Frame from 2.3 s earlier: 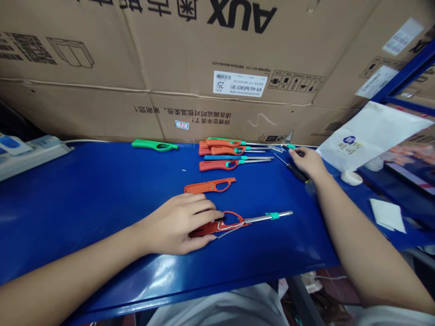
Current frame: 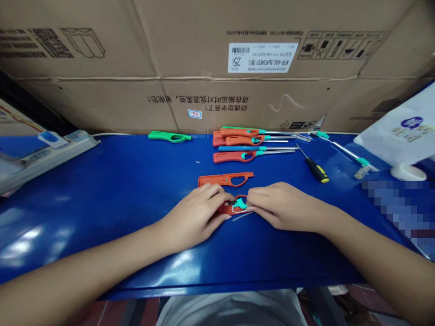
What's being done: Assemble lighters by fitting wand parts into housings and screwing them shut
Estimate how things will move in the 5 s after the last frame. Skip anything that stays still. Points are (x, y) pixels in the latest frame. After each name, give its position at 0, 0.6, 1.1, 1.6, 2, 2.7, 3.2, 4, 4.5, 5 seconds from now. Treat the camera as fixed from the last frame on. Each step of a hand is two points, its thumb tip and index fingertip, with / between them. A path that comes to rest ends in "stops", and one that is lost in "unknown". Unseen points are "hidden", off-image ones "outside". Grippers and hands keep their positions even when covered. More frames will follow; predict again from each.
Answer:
right hand: (251, 208)/(255, 213) (249, 212)/(253, 217) (246, 214)/(240, 210) (246, 212)/(238, 210) (246, 212)/(240, 209) (246, 212)/(239, 211) (249, 213)/(244, 212) (244, 212)/(244, 211) (241, 211)/(239, 207) (249, 211)/(254, 214)

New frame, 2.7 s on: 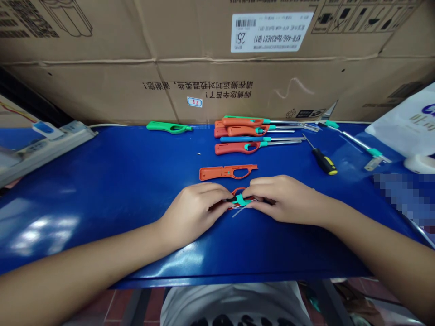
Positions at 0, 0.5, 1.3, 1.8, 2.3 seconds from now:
right hand: (249, 204)/(242, 204) (252, 205)/(247, 205) (247, 205)/(247, 203) (244, 204)/(242, 199) (252, 204)/(257, 207)

